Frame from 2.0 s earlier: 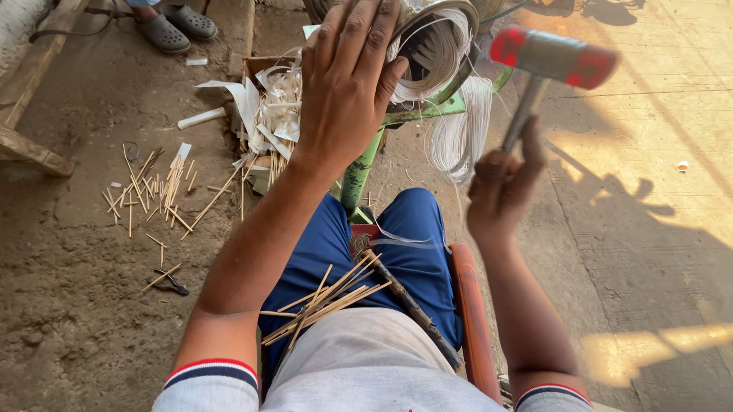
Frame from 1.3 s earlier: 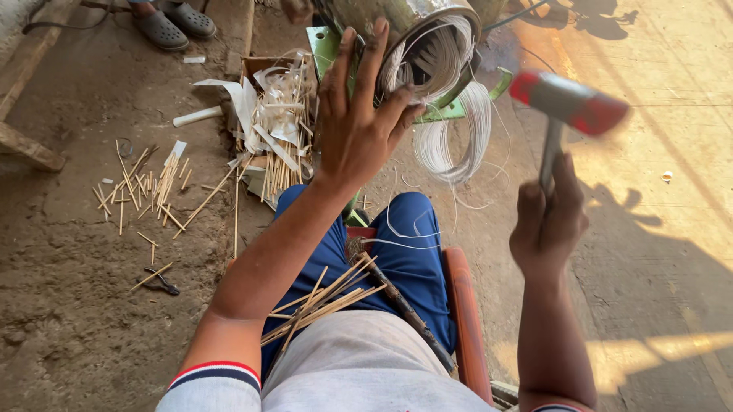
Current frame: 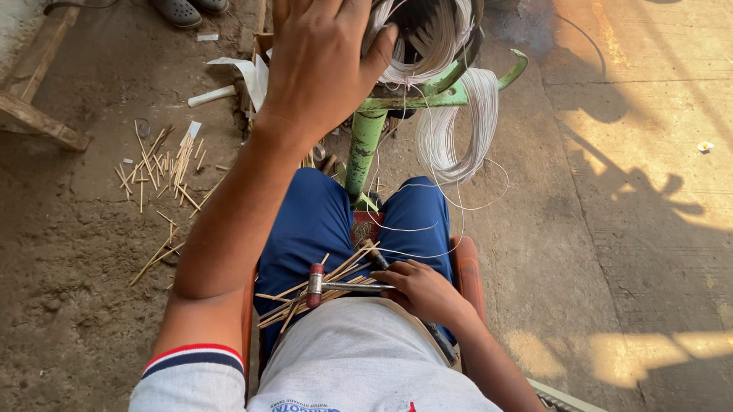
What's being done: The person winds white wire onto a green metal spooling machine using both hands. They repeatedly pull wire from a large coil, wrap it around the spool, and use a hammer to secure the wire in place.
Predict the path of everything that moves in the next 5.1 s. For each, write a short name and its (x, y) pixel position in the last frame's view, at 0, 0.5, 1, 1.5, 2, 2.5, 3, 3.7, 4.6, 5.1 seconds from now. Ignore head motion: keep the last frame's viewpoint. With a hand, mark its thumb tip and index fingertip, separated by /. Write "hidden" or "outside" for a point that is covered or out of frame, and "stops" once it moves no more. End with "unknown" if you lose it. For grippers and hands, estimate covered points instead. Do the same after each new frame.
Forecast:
metal cylindrical motor stator with white windings: (418, 23) (418, 22) (418, 22) (418, 22) (418, 22) (417, 9) (413, 25) (426, 48) (416, 45) (416, 45)
left hand: (389, 33)/outside (321, 23)/(309, 8) (377, 72)/(361, 70) (391, 84)/(372, 49) (354, 139)/(362, 95) (395, 26)/outside unknown
right hand: (383, 295)/(372, 274) (454, 253)/(452, 241) (448, 261)/(444, 250) (436, 260)/(435, 246) (474, 198)/(474, 188) (446, 8)/outside (446, 6)/outside (518, 139)/(543, 121) (410, 157)/(464, 80) (445, 43)/(447, 1)

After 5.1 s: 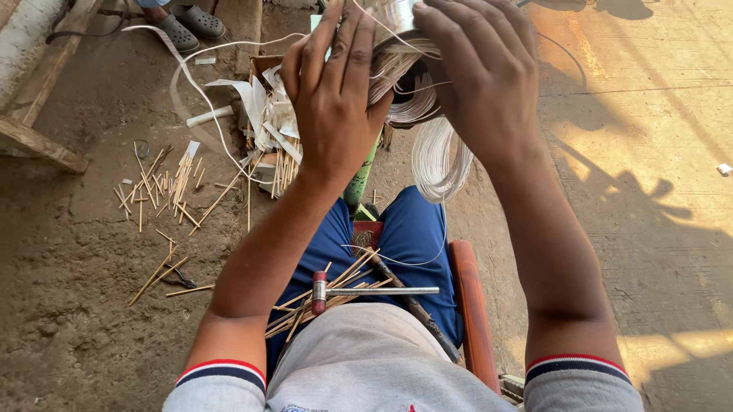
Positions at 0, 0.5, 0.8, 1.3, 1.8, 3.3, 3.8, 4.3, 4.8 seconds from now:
metal cylindrical motor stator with white windings: (407, 55) (424, 50) (411, 53) (414, 49) (417, 46) (408, 47) stops
large bundle of white wire coils: (443, 158) (443, 158) (443, 158) (443, 158) (443, 158) (520, 254) (596, 209) (453, 117) (441, 131)
left hand: (390, 85)/(366, 16) (407, 52)/outside (408, 68)/(393, 2) (382, 46)/outside (389, 48)/outside (560, 239)/(541, 229) (478, 157)/(528, 145) unknown
right hand: (435, 52)/(434, 13) (432, 66)/(480, 21) (434, 71)/(443, 9) (444, 51)/(441, 20) (447, 62)/(443, 9) (558, 280)/(567, 237) (574, 239)/(565, 242) (458, 106)/(456, 110) (507, 157)/(501, 152)

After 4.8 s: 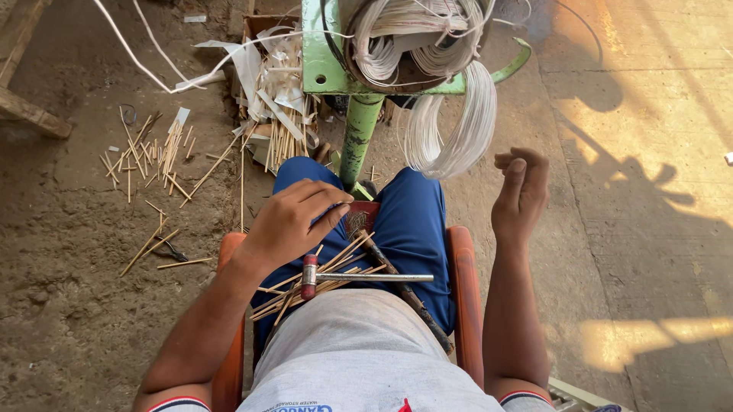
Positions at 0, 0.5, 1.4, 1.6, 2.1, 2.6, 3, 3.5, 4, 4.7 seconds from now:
small white wire coil: hidden hidden (514, 146) (446, 198) (397, 215) (364, 221) (349, 205) (372, 213) (398, 231) (392, 258)
left hand: (351, 210)/(350, 199) (365, 247)/(366, 237) (361, 276)/(367, 266) (382, 299)/(389, 291) (394, 274)/(398, 215) (283, 197)/(322, 205) (260, 175)/(293, 192) (312, 228)/(334, 270) (330, 227)/(346, 270) (384, 304)/(380, 262)
right hand: (518, 154)/(512, 147) (464, 78)/(473, 64) (531, 117)/(537, 103) (468, 168)/(462, 163) (488, 239)/(465, 250) (382, 297)/(396, 270) (368, 267)/(376, 253) (375, 291)/(387, 284) (419, 264)/(449, 226) (434, 255)/(420, 237)

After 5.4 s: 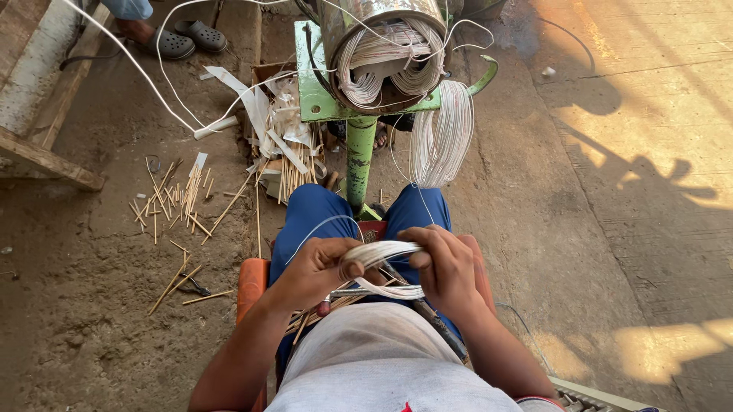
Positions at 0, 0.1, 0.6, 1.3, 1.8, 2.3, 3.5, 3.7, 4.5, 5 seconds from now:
small white wire coil: (386, 269) (394, 273) (384, 254) (387, 266) (381, 252) (394, 260) (409, 285) (407, 286) (377, 226) (393, 225)
left hand: (366, 268)/(383, 255) (372, 281)/(394, 251) (360, 264)/(389, 208) (362, 284)/(393, 240) (361, 249)/(397, 214) (379, 253)/(414, 213) (390, 282)/(418, 240) (390, 281)/(419, 242) (354, 206)/(376, 158) (372, 217)/(398, 174)
right hand: (406, 252)/(409, 235) (413, 234)/(412, 232) (420, 249)/(420, 221) (403, 276)/(427, 237) (388, 285)/(407, 226) (412, 228)/(413, 227) (428, 246)/(426, 246) (426, 246)/(424, 247) (389, 267)/(406, 208) (391, 262)/(397, 259)

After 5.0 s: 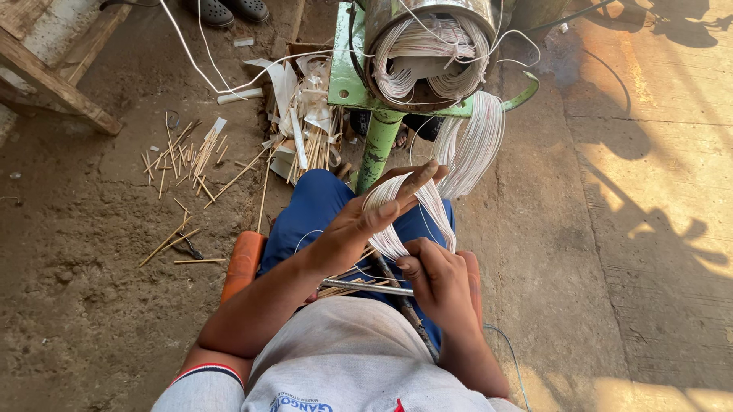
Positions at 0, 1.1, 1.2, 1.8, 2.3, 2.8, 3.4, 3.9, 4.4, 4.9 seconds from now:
small white wire coil: (409, 220) (404, 216) (404, 216) (404, 216) (402, 215) (403, 218) (409, 202) (414, 195) (426, 186) (434, 154)
left hand: (392, 204)/(426, 169) (376, 194)/(414, 163) (377, 193)/(414, 163) (383, 196)/(421, 164) (381, 198)/(418, 168) (389, 199)/(422, 160) (390, 145)/(442, 151) (411, 128)/(455, 116) (422, 121)/(447, 127) (394, 155)/(409, 128)
right hand: (398, 257)/(404, 255) (400, 259)/(403, 254) (400, 259)/(403, 254) (403, 257)/(406, 254) (399, 261)/(402, 252) (390, 257)/(407, 230) (403, 248)/(441, 191) (426, 206)/(450, 164) (457, 175)/(459, 132) (480, 148)/(472, 95)

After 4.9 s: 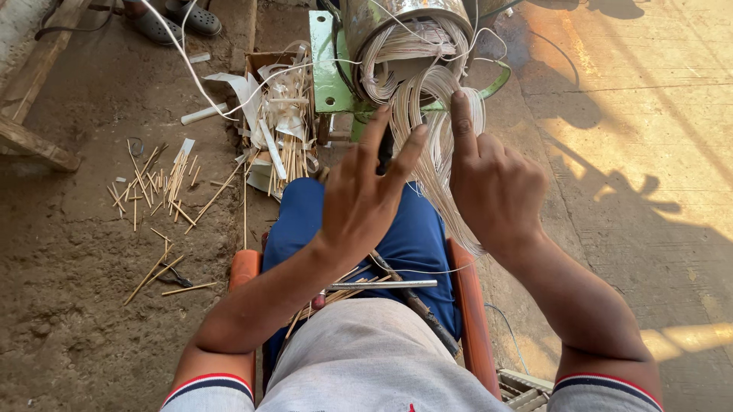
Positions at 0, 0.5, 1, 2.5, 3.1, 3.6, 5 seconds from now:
small white wire coil: (433, 154) (431, 166) (433, 160) (429, 137) (419, 133) (407, 120) (412, 113)
left hand: (393, 161)/(408, 133) (398, 140)/(414, 98) (398, 127)/(407, 91) (394, 108)/(386, 103) (391, 114)/(387, 91) (376, 102)/(369, 105) (372, 108)/(376, 85)
right hand: (473, 143)/(462, 95) (446, 121)/(450, 66) (445, 109)/(451, 88) (445, 91)/(442, 73) (442, 107)/(440, 69) (432, 96)/(431, 92) (427, 96)/(422, 81)

